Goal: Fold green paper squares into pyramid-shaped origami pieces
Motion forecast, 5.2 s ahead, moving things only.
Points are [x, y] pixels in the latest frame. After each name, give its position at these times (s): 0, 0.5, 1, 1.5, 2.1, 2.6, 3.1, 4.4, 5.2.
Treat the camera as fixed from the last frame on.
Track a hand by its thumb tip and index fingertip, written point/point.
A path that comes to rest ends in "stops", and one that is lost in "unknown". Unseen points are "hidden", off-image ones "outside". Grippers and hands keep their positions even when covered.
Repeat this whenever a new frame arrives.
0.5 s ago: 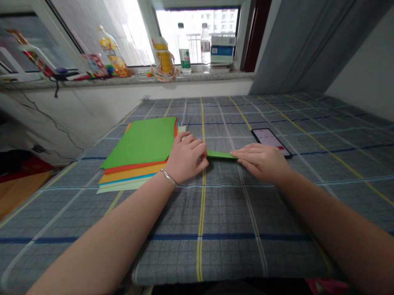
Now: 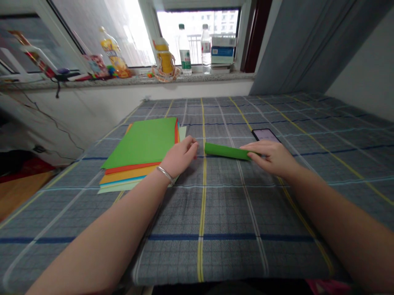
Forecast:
green origami paper sheet: [228, 152] [222, 141] [235, 149] [233, 167] [231, 163] [225, 155] [227, 159] [224, 155] [222, 155]
left hand: [198, 145]/[199, 149] [204, 151]/[202, 141] [212, 155]/[213, 158] [221, 184]/[223, 173] [212, 162]/[211, 163] [208, 156]/[208, 148] [212, 161]/[211, 151] [212, 160]/[214, 145] unknown
right hand: [250, 153]/[239, 152] [248, 151]/[238, 140] [258, 146]/[246, 134] [248, 166]/[233, 147] [242, 169]/[236, 138] [243, 173]/[228, 166] [241, 184]/[226, 176] [239, 162]/[242, 168] [235, 158]/[236, 159]

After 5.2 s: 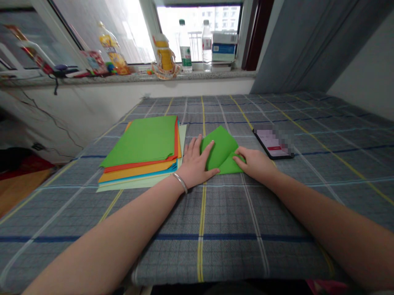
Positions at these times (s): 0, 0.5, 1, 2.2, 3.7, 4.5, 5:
right hand: [235, 157]/[237, 159] [236, 156]/[235, 159] [236, 159]/[233, 158] [231, 165]/[233, 161] [234, 172]/[235, 159] [247, 173]/[259, 165] [253, 174]/[261, 166]

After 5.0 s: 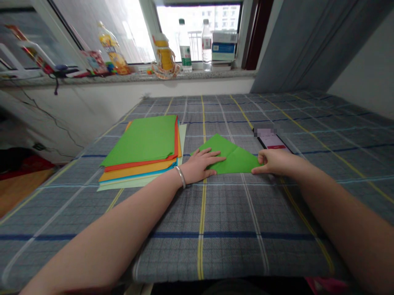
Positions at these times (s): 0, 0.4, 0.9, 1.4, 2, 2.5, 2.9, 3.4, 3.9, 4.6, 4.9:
green origami paper sheet: [227, 157] [226, 156] [226, 154] [225, 150] stops
left hand: [215, 172]/[225, 159] [212, 175]/[224, 165] [221, 174]/[225, 167] [226, 166]/[222, 166] [222, 160]/[221, 162] [213, 154]/[214, 157] [213, 156]/[215, 158] [212, 156]/[212, 157] [216, 161]/[220, 160] [215, 162]/[216, 162] [211, 160]/[212, 160]
right hand: [253, 172]/[261, 165] [246, 172]/[239, 168] [240, 168]/[235, 168] [232, 165]/[233, 168] [238, 164]/[238, 166] [247, 162]/[248, 164] [249, 163]/[252, 165] [244, 161]/[248, 155] [234, 159]/[235, 160] [229, 161]/[229, 164] [235, 158]/[234, 158]

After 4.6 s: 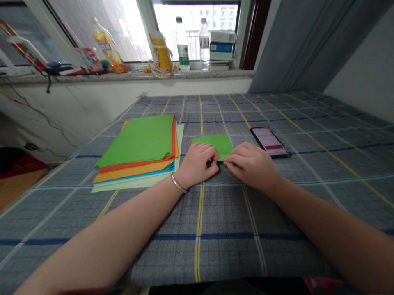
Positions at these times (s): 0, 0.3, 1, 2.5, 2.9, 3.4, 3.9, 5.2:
green origami paper sheet: [222, 149] [221, 149] [223, 150] [227, 150] [226, 151] [225, 149] [216, 138] [227, 160]
left hand: [213, 162]/[214, 163] [209, 161]/[209, 161] [208, 160]/[207, 160] [222, 164]/[224, 149] [221, 164]/[223, 161] [218, 157]/[218, 158] [208, 140]/[213, 136] [220, 165]/[194, 131]
right hand: [226, 162]/[226, 165] [233, 158]/[231, 158] [241, 153]/[237, 154] [244, 153]/[239, 155] [248, 151]/[244, 154] [251, 149]/[244, 131] [234, 156]/[238, 132] [239, 162]/[243, 138]

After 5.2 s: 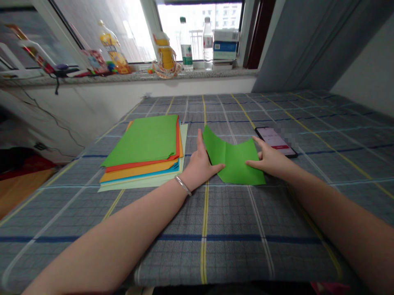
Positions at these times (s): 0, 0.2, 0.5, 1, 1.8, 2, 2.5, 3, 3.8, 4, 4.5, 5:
left hand: [226, 166]/[199, 131] [223, 163]/[214, 136] [219, 164]/[218, 151] [229, 178]/[234, 160] [229, 176]/[232, 158] [226, 176]/[233, 160] [231, 168]/[234, 157] [229, 172]/[232, 157] [219, 180]/[226, 160] [218, 178]/[227, 158] [224, 174]/[225, 157] [224, 179]/[226, 158]
right hand: [245, 163]/[249, 138] [247, 163]/[243, 153] [247, 163]/[244, 160] [253, 160]/[246, 159] [260, 169]/[247, 168] [252, 173]/[247, 175] [257, 179]/[248, 180] [253, 180]/[244, 179] [242, 163]/[245, 169] [239, 163]/[243, 167] [237, 164]/[242, 165] [237, 163]/[239, 160]

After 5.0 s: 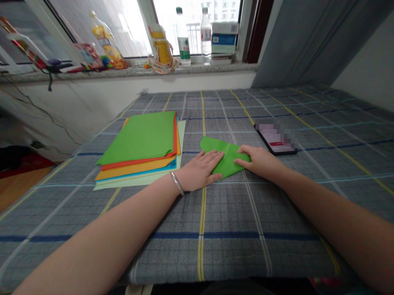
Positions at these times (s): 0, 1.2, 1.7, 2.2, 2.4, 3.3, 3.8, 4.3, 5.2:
left hand: [222, 176]/[223, 155] [228, 175]/[227, 158] [216, 175]/[223, 155] [227, 174]/[232, 158] [227, 175]/[231, 159] [228, 178]/[231, 161] [227, 177]/[231, 161] [226, 178]/[231, 160] [224, 173]/[221, 173]
right hand: [235, 160]/[237, 157] [234, 161]/[228, 158] [231, 165]/[229, 158] [232, 164]/[229, 158] [232, 164]/[229, 158] [233, 170]/[234, 145] [251, 161]/[249, 136] [261, 158]/[249, 136] [236, 175]/[236, 170]

